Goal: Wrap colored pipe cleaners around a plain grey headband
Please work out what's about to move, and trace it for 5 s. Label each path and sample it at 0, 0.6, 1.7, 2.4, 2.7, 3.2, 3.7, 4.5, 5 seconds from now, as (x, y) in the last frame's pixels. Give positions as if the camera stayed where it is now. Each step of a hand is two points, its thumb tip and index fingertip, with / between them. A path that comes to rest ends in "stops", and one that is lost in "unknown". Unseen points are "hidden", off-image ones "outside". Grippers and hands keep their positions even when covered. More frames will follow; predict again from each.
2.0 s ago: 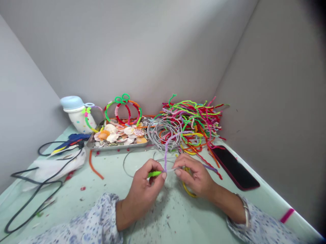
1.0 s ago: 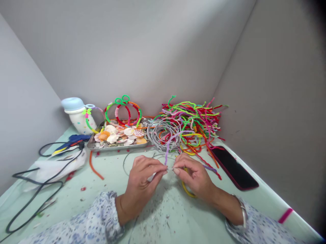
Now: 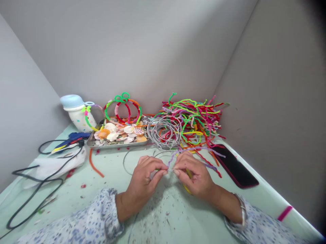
purple pipe cleaner: (188, 149) (187, 146) (179, 149) (172, 170) (179, 184) (183, 185) (184, 184) (188, 211) (188, 205)
thin grey headband with green wrapping: (162, 170) (162, 169) (162, 172) (157, 161) (155, 161) (160, 163) (162, 168) (163, 171) (162, 172)
left hand: (166, 170)/(168, 171) (165, 168)/(168, 168) (165, 170)/(169, 175) (160, 160)/(161, 162) (158, 158)/(158, 161) (163, 164)/(165, 168) (166, 166)/(166, 170) (167, 169)/(168, 176) (166, 174)/(169, 174)
right hand: (176, 171)/(173, 174) (177, 168)/(175, 171) (175, 169)/(173, 171) (168, 175)/(168, 167) (172, 173)/(167, 167) (182, 157)/(177, 148) (178, 160)/(177, 165) stops

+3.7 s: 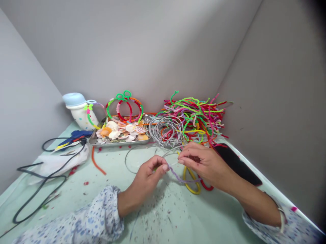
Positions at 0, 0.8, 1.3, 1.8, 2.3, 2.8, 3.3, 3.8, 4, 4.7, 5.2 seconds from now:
purple pipe cleaner: (186, 182) (190, 210) (190, 204) (188, 210) (195, 207) (213, 181) (198, 138) (200, 135) (189, 132) (184, 133) (184, 135)
left hand: (168, 165)/(168, 168) (169, 168)/(170, 174) (168, 172)/(171, 172) (165, 168)/(167, 168) (164, 169)/(167, 169) (168, 170)/(167, 172) (171, 171)/(166, 173) (172, 170)/(167, 172) (171, 169)/(167, 174) (170, 168)/(166, 174) (165, 167)/(165, 165)

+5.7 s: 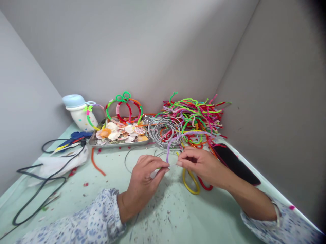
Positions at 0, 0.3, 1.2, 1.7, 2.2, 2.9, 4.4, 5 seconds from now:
purple pipe cleaner: (182, 135) (180, 137) (183, 145) (184, 138) (179, 148) (180, 149) (177, 168) (200, 206)
thin grey headband with green wrapping: (164, 167) (163, 167) (164, 167) (164, 169) (163, 172) (164, 170) (158, 161) (163, 162)
left hand: (167, 169)/(170, 167) (167, 169)/(169, 166) (167, 169)/(169, 165) (167, 169)/(169, 169) (168, 170)/(169, 174) (168, 168)/(170, 173) (161, 159)/(163, 163) (167, 165)/(169, 170)
right hand: (177, 161)/(179, 167) (177, 161)/(178, 167) (178, 161)/(178, 167) (177, 163)/(178, 168) (177, 165)/(176, 169) (178, 164)/(178, 168) (173, 176)/(168, 164) (181, 158)/(175, 153)

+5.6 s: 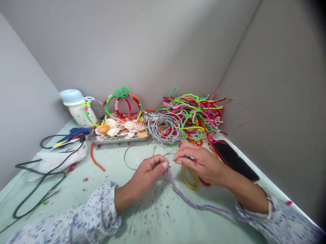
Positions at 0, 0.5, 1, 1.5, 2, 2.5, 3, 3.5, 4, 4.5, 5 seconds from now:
purple pipe cleaner: (199, 207) (198, 227) (199, 218) (200, 225) (204, 214) (219, 163) (197, 129) (188, 123) (187, 135) (190, 136) (193, 136)
left hand: (169, 163)/(169, 169) (172, 166)/(169, 176) (169, 172)/(171, 172) (166, 168)/(167, 167) (167, 168)/(167, 168) (171, 168)/(165, 170) (171, 169)/(164, 170) (171, 167)/(166, 172) (171, 169)/(166, 173) (165, 164)/(165, 163) (167, 166)/(169, 165)

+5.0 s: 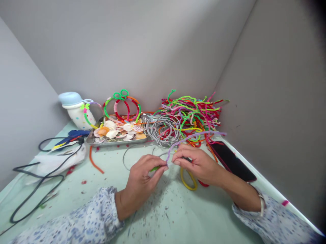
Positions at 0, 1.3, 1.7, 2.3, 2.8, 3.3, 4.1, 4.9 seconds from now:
purple pipe cleaner: (191, 137) (181, 177) (186, 179) (187, 182) (186, 178) (187, 179) (199, 190) (201, 193)
thin grey headband with green wrapping: (161, 167) (162, 172) (162, 171) (163, 171) (163, 168) (160, 158) (162, 165) (160, 169)
left hand: (165, 167)/(167, 165) (168, 170)/(168, 176) (168, 169)/(169, 175) (169, 170)/(168, 177) (170, 168)/(169, 173) (163, 160)/(164, 166) (166, 165)/(167, 171) (168, 170)/(167, 173)
right hand: (175, 161)/(172, 164) (174, 166)/(174, 171) (174, 165)/(174, 170) (174, 165)/(174, 171) (175, 163)/(173, 164) (186, 184)/(180, 182) (177, 163)/(172, 166) (177, 163)/(173, 168)

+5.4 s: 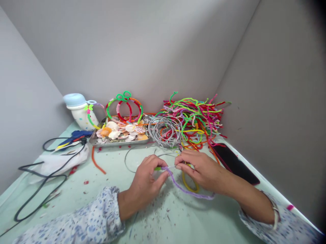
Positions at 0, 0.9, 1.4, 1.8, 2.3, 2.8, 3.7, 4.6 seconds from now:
purple pipe cleaner: (199, 196) (202, 186) (204, 178) (205, 171) (209, 169) (204, 157) (187, 140) (180, 139)

